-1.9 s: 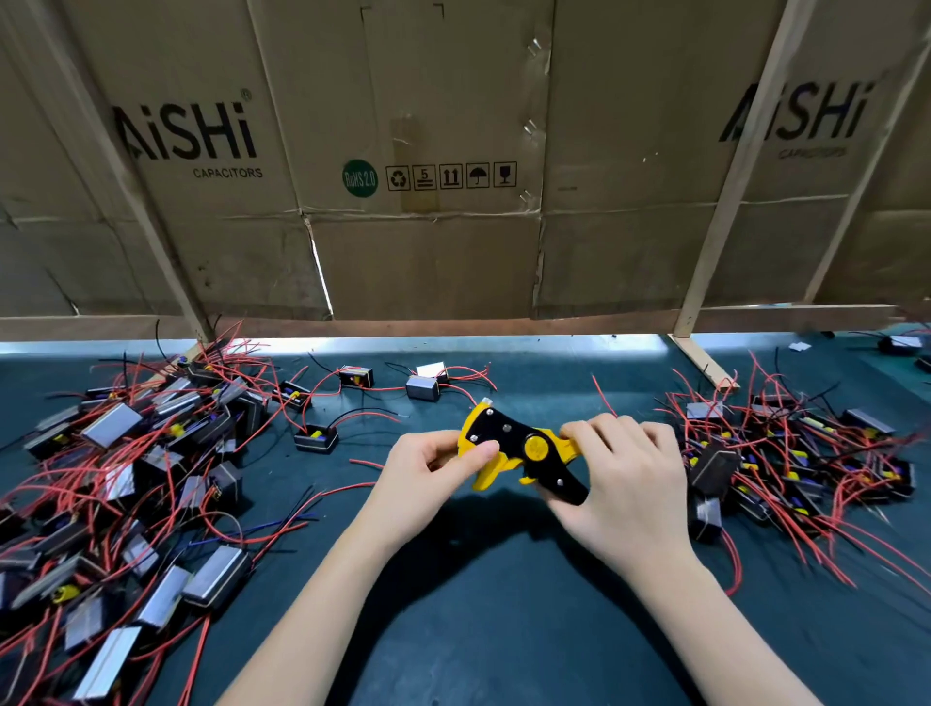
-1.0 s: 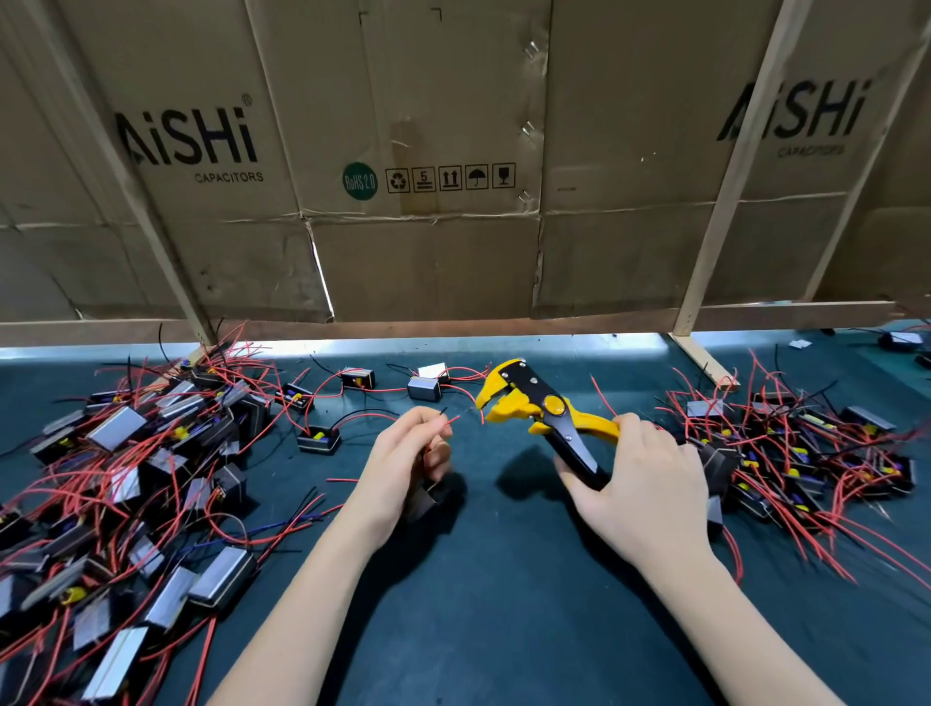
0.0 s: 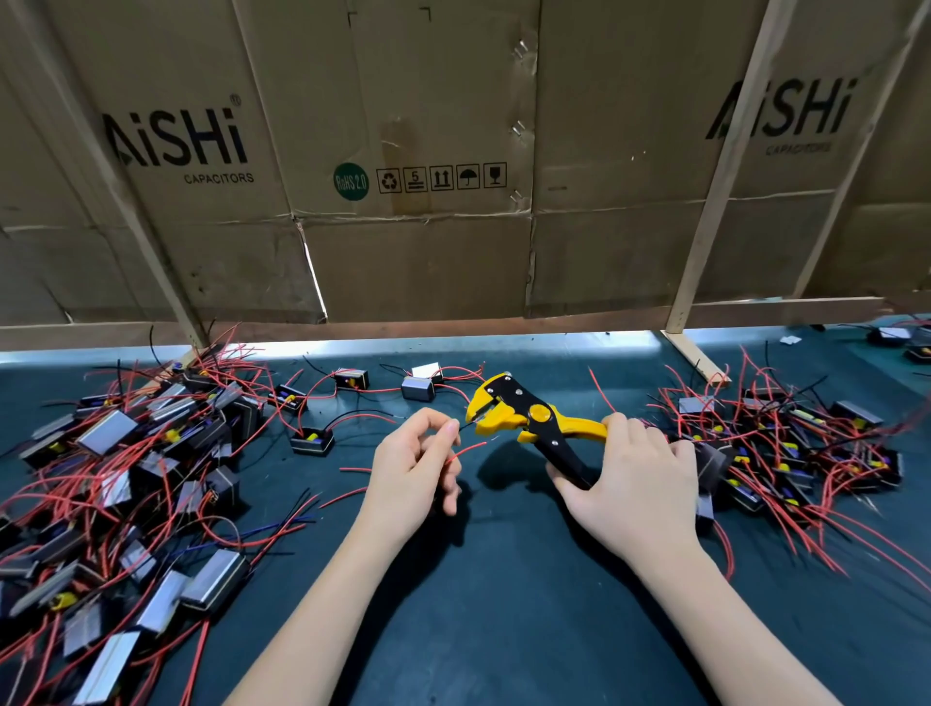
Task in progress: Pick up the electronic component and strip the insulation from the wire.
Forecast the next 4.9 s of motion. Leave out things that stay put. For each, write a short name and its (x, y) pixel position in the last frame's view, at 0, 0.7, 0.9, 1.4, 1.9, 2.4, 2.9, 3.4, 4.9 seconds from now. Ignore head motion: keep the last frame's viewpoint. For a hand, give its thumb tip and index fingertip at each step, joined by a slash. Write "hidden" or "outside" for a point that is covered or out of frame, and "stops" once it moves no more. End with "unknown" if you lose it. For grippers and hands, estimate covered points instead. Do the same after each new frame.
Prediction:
yellow and black wire stripper: (537, 415) (532, 419) (534, 418) (538, 421) (549, 421) (550, 418) (547, 422) (534, 424) (586, 379)
left hand: (451, 427)/(455, 449) (456, 431)/(462, 454) (457, 432)/(460, 455) (472, 444)/(471, 472) (478, 508)/(478, 501) (463, 481)/(462, 484) (466, 457)/(460, 469) (461, 446)/(459, 456) (508, 458)/(517, 429)
right hand: (554, 469)/(612, 452) (551, 469)/(607, 464) (551, 466)/(608, 463) (556, 463)/(611, 459) (567, 467)/(627, 441) (568, 466)/(628, 439) (565, 469)/(621, 437) (552, 470)/(607, 444) (599, 422)/(666, 387)

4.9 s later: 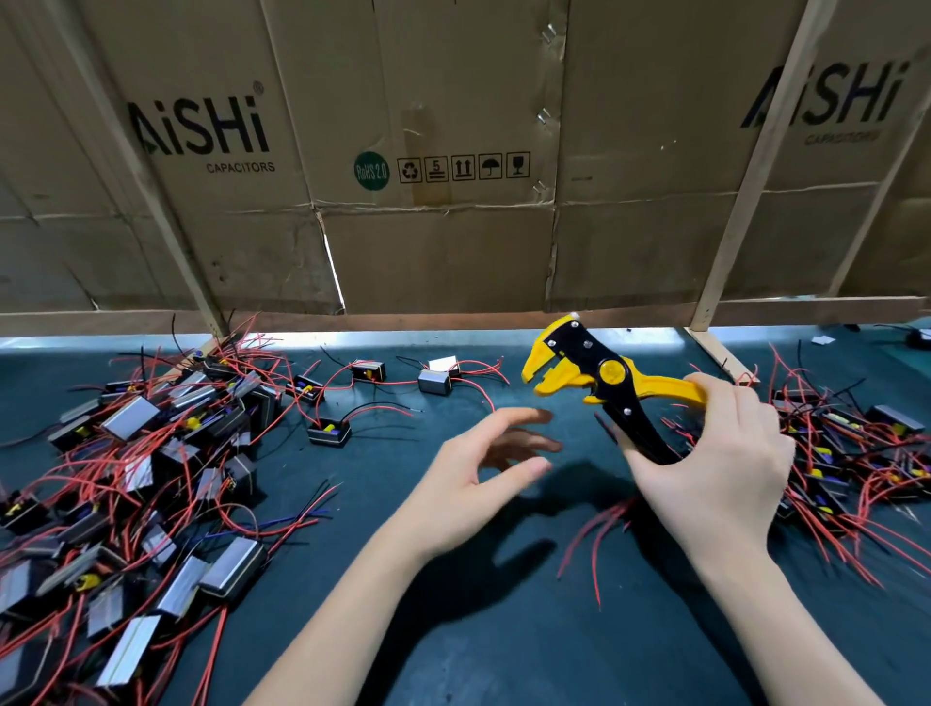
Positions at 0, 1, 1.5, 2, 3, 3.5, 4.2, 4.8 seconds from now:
yellow and black wire stripper: (610, 376) (568, 407) (579, 399) (570, 405) (575, 408) (604, 390) (599, 401) (576, 410)
black component with red and black wires: (329, 432) (383, 444) hidden hidden (442, 483) (451, 497) hidden hidden
left hand: (528, 455)/(538, 425) (412, 433)/(418, 417) (478, 435)/(478, 466) (480, 439)/(471, 475) (477, 455)/(470, 463) (481, 467)/(465, 450) (502, 450)/(517, 452) (490, 459)/(503, 477)
right hand: (623, 421)/(695, 386) (567, 466)/(606, 433) (594, 450)/(661, 411) (590, 457)/(651, 416) (601, 465)/(650, 472) (615, 437)/(676, 420) (622, 457)/(680, 414) (596, 459)/(654, 428)

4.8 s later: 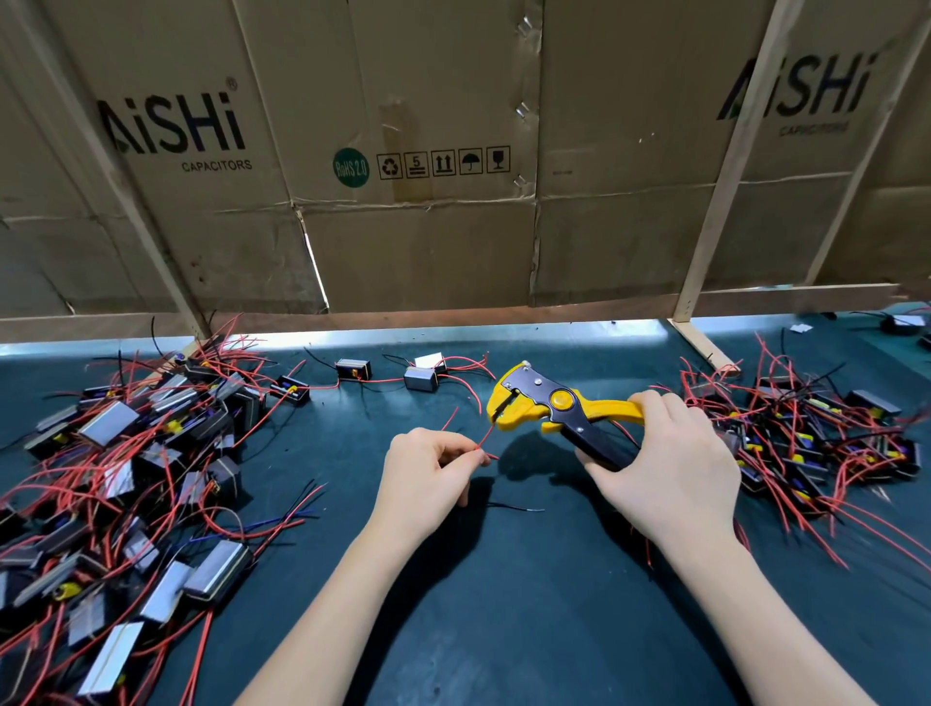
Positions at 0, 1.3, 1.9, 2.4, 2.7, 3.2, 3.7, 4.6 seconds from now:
yellow and black wire stripper: (560, 403) (611, 357) (652, 341) (602, 364) (644, 359) (633, 358) (562, 423) (544, 420)
black component with red and black wires: (224, 476) (224, 476) (353, 471) (460, 466) (453, 483) (454, 474) (458, 471) (446, 471)
left hand: (476, 454)/(489, 472) (551, 486)/(547, 434) (253, 469)/(257, 440) (460, 438)/(448, 454) (434, 437)/(444, 446) (478, 455)/(474, 448) (476, 475)/(470, 471) (482, 459)/(476, 463)
right hand: (581, 451)/(636, 419) (598, 412)/(655, 381) (621, 387)/(640, 390) (597, 406)/(552, 459) (620, 390)/(587, 435) (606, 423)/(649, 404) (598, 476)/(635, 426) (581, 476)/(621, 446)

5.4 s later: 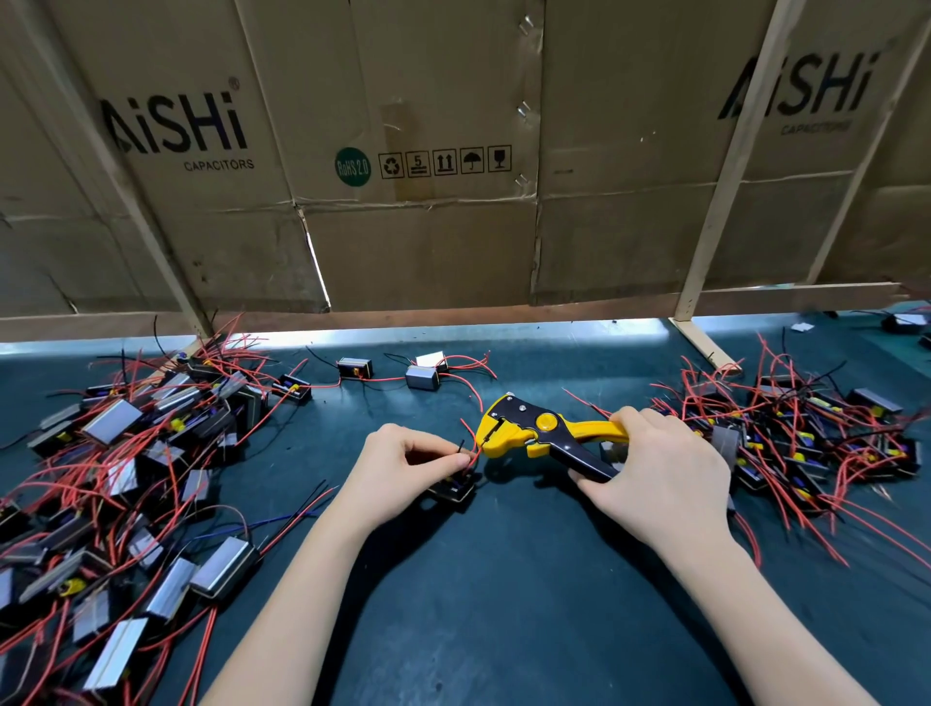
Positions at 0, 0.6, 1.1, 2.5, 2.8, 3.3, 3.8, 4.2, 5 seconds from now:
yellow and black wire stripper: (545, 425) (547, 424) (548, 423) (533, 418) (535, 419) (555, 395) (584, 371) (578, 373) (573, 380)
black component with red and black wires: (454, 486) (458, 490) (458, 492) (457, 491) (458, 492) (440, 481) (594, 478) stops
left hand: (465, 462)/(470, 462) (469, 468)/(473, 465) (474, 471)/(473, 473) (478, 468)/(473, 475) (477, 468)/(472, 474) (476, 490)/(461, 445) (447, 415)/(458, 388) (300, 451)/(267, 412) (263, 439)/(245, 413)
right hand: (572, 471)/(616, 446) (574, 472)/(622, 449) (584, 469)/(628, 459) (572, 459)/(615, 420) (573, 463)/(613, 435) (583, 441)/(632, 391) (601, 421)/(663, 373) (592, 418)/(651, 374) (588, 429)/(644, 380)

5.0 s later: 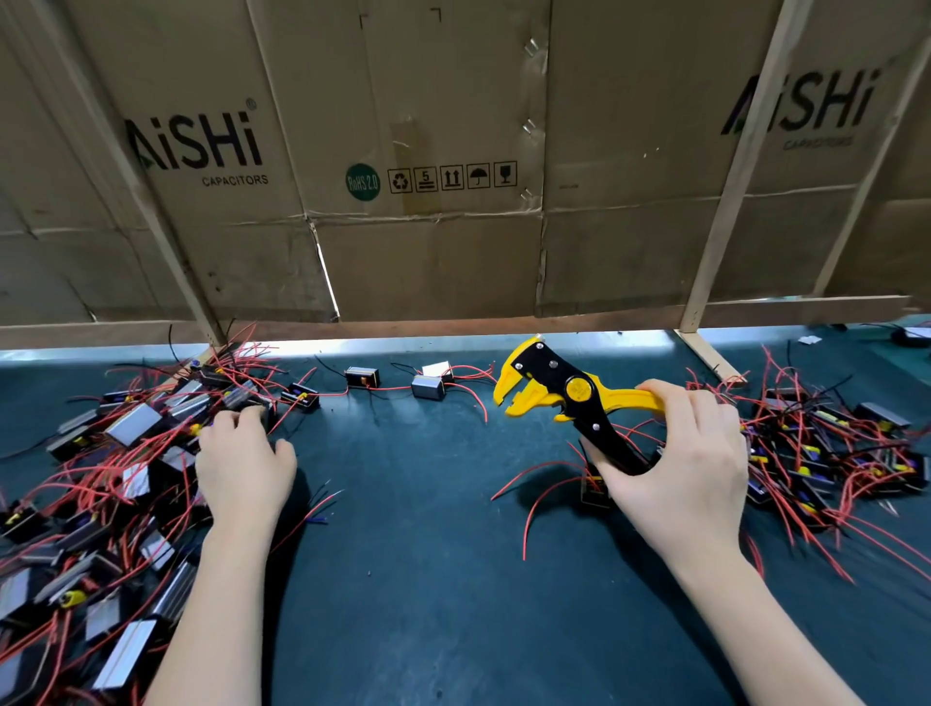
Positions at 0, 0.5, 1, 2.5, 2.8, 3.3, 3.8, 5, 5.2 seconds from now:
yellow and black wire stripper: (576, 392) (572, 395) (571, 398) (536, 427) (537, 426) (584, 398) (577, 410) (554, 420) (558, 421)
black component with long blue wire: hidden (400, 458) (443, 472) (449, 505) (447, 504) (444, 501) (453, 494) (468, 483) (466, 488)
left hand: (272, 446)/(254, 420) (427, 474)/(432, 448) (445, 455)/(442, 433) (469, 468)/(472, 479) (467, 468)/(470, 480) (429, 441)/(417, 447) (425, 466)/(430, 460) (494, 462)/(498, 475) (491, 461)/(498, 476)
right hand: (591, 440)/(646, 392) (587, 443)/(642, 396) (588, 446)/(641, 398) (574, 465)/(616, 436) (580, 481)/(620, 467) (607, 450)/(664, 404) (607, 462)/(653, 412) (600, 461)/(632, 414) (603, 458)/(634, 413)

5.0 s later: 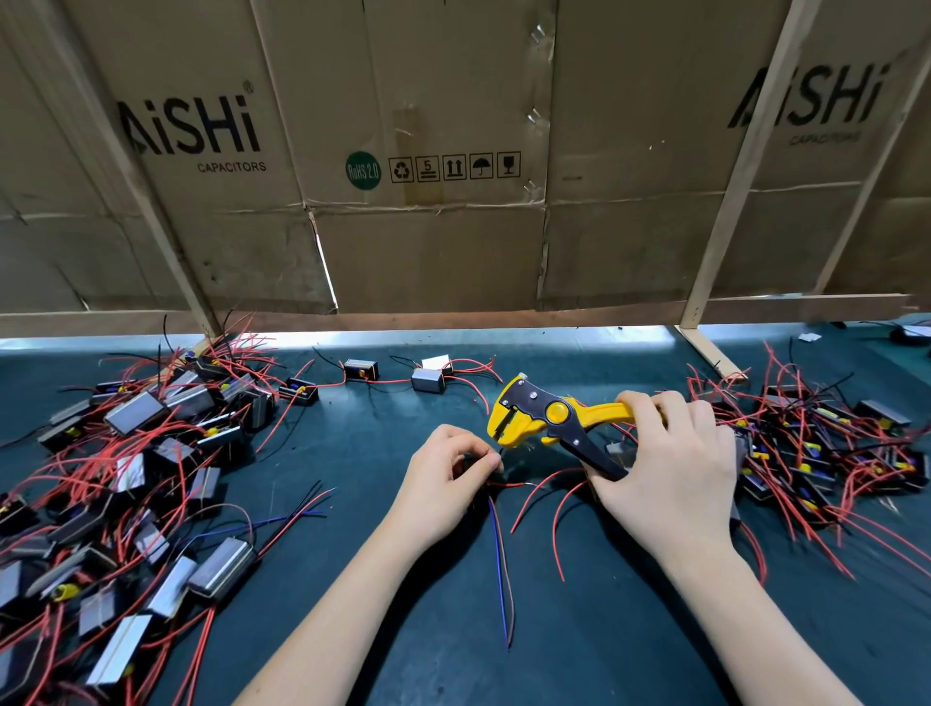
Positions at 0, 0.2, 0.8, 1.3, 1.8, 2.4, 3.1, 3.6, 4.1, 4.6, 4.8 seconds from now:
yellow and black wire stripper: (556, 415) (560, 416) (551, 418) (551, 419) (603, 371) (528, 426) (577, 395) (615, 367) (616, 368) (596, 380) (583, 388)
black component with long blue wire: (468, 477) (467, 483) (469, 493) (469, 497) (544, 470) (563, 444) stops
black component with short wires: (220, 441) (220, 441) (220, 441) (220, 441) (220, 441) hidden hidden hidden (382, 437) (449, 504) (459, 509)
left hand: (495, 456)/(499, 470) (492, 455)/(499, 471) (492, 457)/(496, 475) (490, 458)/(494, 476) (531, 501)/(528, 433) (253, 444)/(237, 398) (245, 458)/(226, 437) (258, 447)/(255, 449) (400, 445)/(379, 412) (427, 482)/(439, 459) (456, 505)/(458, 493)
right hand: (601, 457)/(634, 410) (605, 453)/(637, 409) (612, 456)/(630, 415) (610, 444)/(631, 429) (607, 421)/(673, 381) (548, 469)/(595, 424) (584, 449)/(635, 405) (610, 423)/(667, 381) (612, 424)/(667, 383) (602, 432)/(659, 384) (602, 442)/(651, 388)

